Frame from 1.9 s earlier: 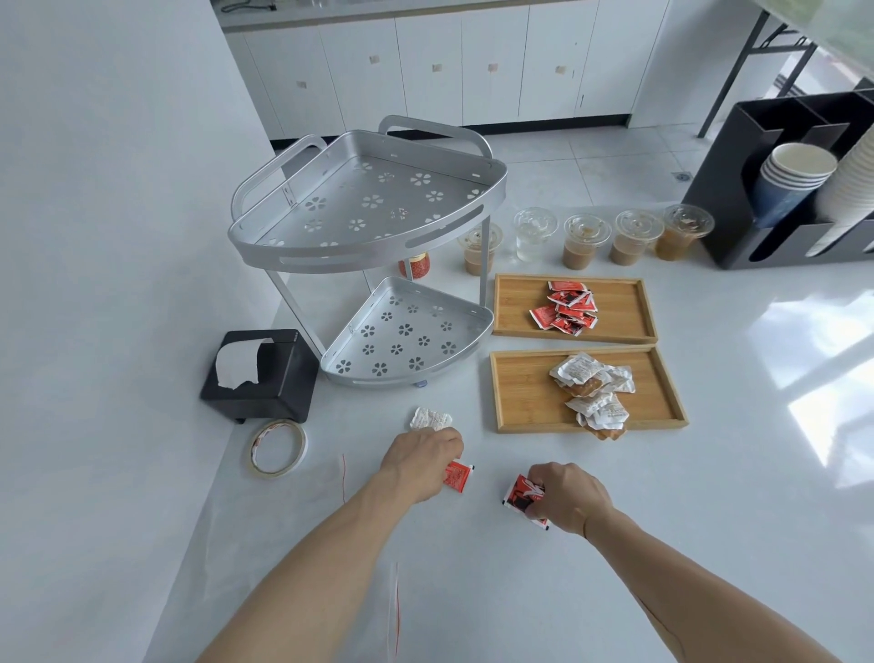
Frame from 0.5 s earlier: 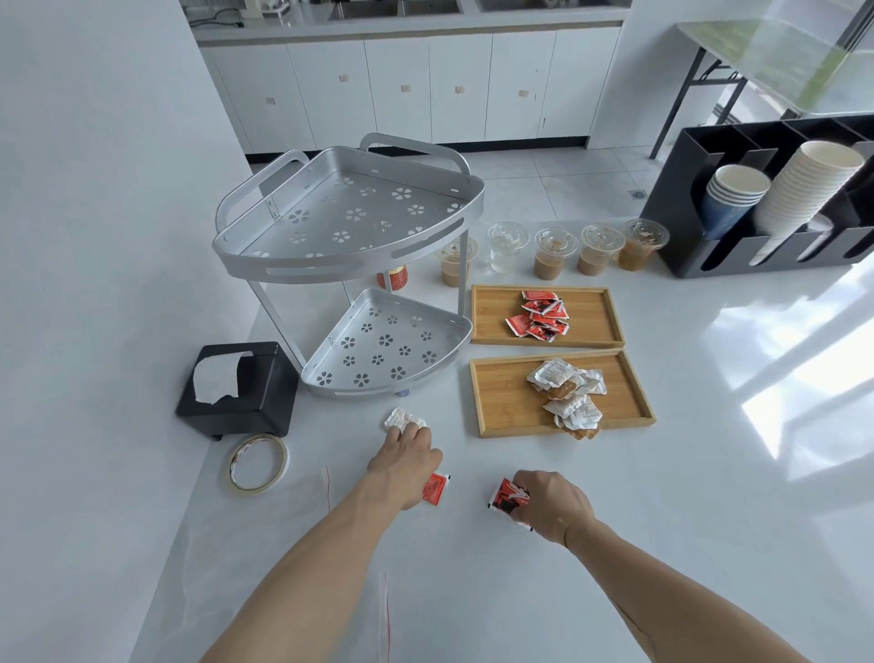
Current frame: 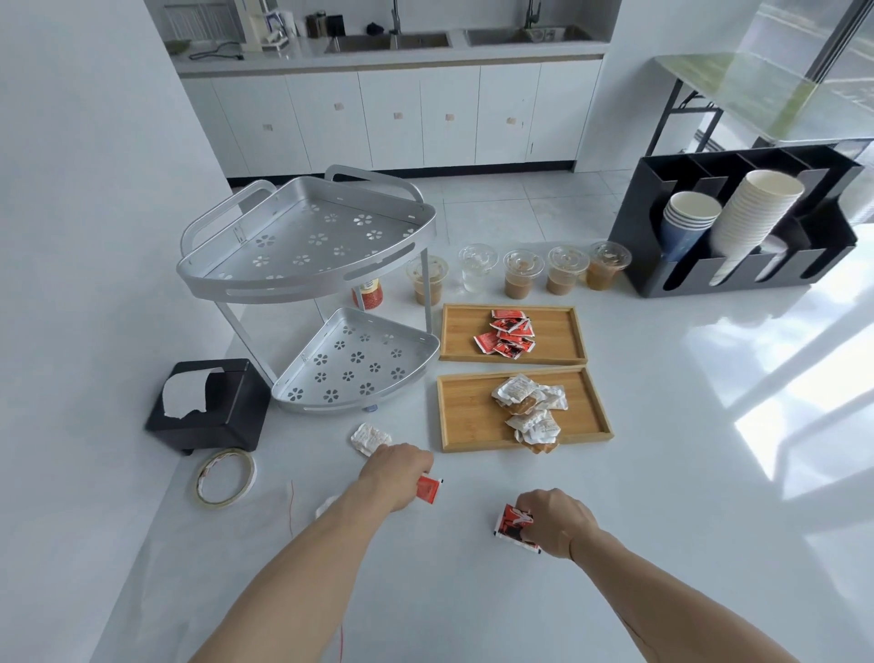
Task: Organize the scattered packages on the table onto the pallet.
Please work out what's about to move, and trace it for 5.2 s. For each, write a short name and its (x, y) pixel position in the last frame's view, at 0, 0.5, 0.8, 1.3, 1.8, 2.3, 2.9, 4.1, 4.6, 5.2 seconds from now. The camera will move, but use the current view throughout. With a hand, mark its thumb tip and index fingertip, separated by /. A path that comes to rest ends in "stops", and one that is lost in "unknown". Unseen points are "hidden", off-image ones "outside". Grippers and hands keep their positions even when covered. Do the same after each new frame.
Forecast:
red sauce packets: (427, 488) (468, 432) (474, 384) (480, 326) stops
red and black sauce packets: (516, 526) (588, 438) (586, 383) (548, 345) (544, 344) (548, 336) stops
white and brown snack packet: (370, 439) (370, 439) (370, 439) (370, 439) (370, 439) (370, 439) (370, 439) (370, 439) (372, 438) (382, 464)
white and brown snack packet: (326, 506) (326, 506) (326, 506) (326, 506) (326, 506) (326, 506) (326, 506) (361, 526) (380, 448) (384, 468)
brown snack packet: hidden hidden hidden hidden hidden hidden (413, 480) (382, 489) (432, 469) (491, 496)
left hand: (406, 474)/(422, 468) (456, 424)/(478, 415) (466, 375)/(482, 360) (472, 322)/(480, 311) (471, 331)/(477, 316) (483, 336)/(473, 324) (430, 486)/(414, 479) (333, 529)/(343, 503) (361, 443)/(373, 422) (366, 461)/(378, 451)
right hand: (533, 522)/(526, 509) (606, 436)/(594, 423) (598, 373)/(589, 361) (555, 327)/(549, 326) (546, 324)/(547, 322) (553, 334)/(559, 332) (493, 434)/(499, 430) (397, 487)/(390, 469) (442, 471)/(442, 464) (504, 494)/(500, 488)

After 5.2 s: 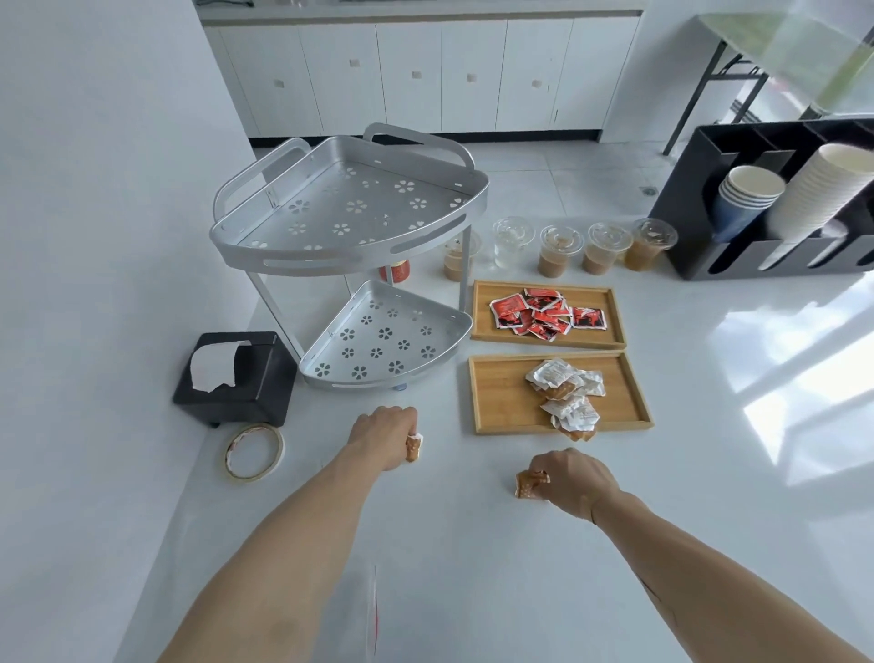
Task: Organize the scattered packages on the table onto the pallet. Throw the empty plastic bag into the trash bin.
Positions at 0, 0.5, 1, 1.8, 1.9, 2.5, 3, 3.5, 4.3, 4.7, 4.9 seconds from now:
white and brown snack packet: (414, 446) (488, 426) (514, 403) (509, 397) (509, 397) (509, 397) (509, 397) (509, 397) (509, 397) (509, 397) hidden
white and brown snack packet: (411, 447) (483, 424) (512, 400) (512, 397) (512, 397) (512, 397) (512, 397) (512, 397) (512, 397) (512, 397) hidden
brown snack packet: (530, 484) (644, 428) (624, 393) (630, 410) (631, 413) (637, 429) hidden hidden hidden hidden hidden
clear zip plastic bag: (239, 519) (239, 519) (239, 519) (239, 519) (239, 519) (239, 519) (239, 519) (264, 532) (329, 561) outside outside
clear zip plastic bag: (335, 612) (335, 612) (335, 612) (335, 612) (335, 612) (335, 612) (335, 612) outside outside outside outside
left hand: (397, 442)/(409, 432) (470, 414)/(486, 419) (505, 393)/(508, 391) (487, 426)/(478, 419) (462, 444)/(456, 437) (228, 651)/(217, 638) (220, 650)/(184, 642) (237, 650)/(200, 643) outside outside outside
right hand: (541, 481)/(535, 474) (626, 425)/(632, 417) (608, 381)/(613, 386) (609, 395)/(610, 391) (596, 407)/(595, 399) (408, 505)/(407, 481) (308, 517)/(311, 471) (311, 531)/(299, 477) (352, 525)/(354, 529) (318, 643)/(324, 648) outside

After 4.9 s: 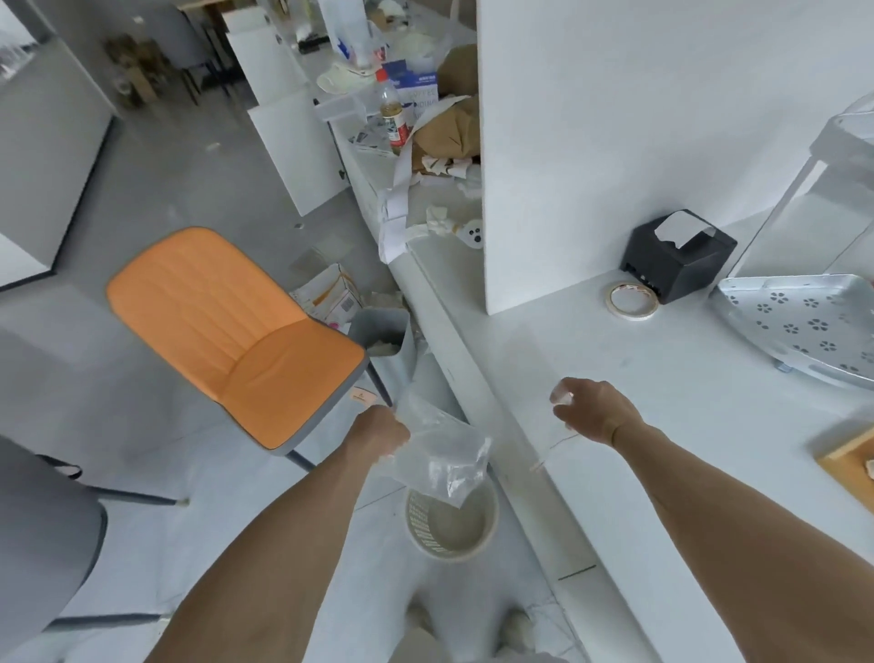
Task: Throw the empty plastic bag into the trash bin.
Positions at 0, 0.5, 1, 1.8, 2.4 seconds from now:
clear zip plastic bag: (533, 424) (440, 477) (444, 508) (456, 506) (453, 503)
clear zip plastic bag: (437, 454) (359, 477) (392, 501) (426, 495) (435, 494)
left hand: (397, 440)/(398, 439) (342, 498)/(347, 483) (378, 523)/(384, 510) (422, 503)/(423, 494) (432, 506)/(426, 495)
right hand: (565, 406)/(552, 405) (463, 481)/(460, 463) (462, 508)/(462, 495) (466, 500)/(467, 496) (466, 501)/(469, 494)

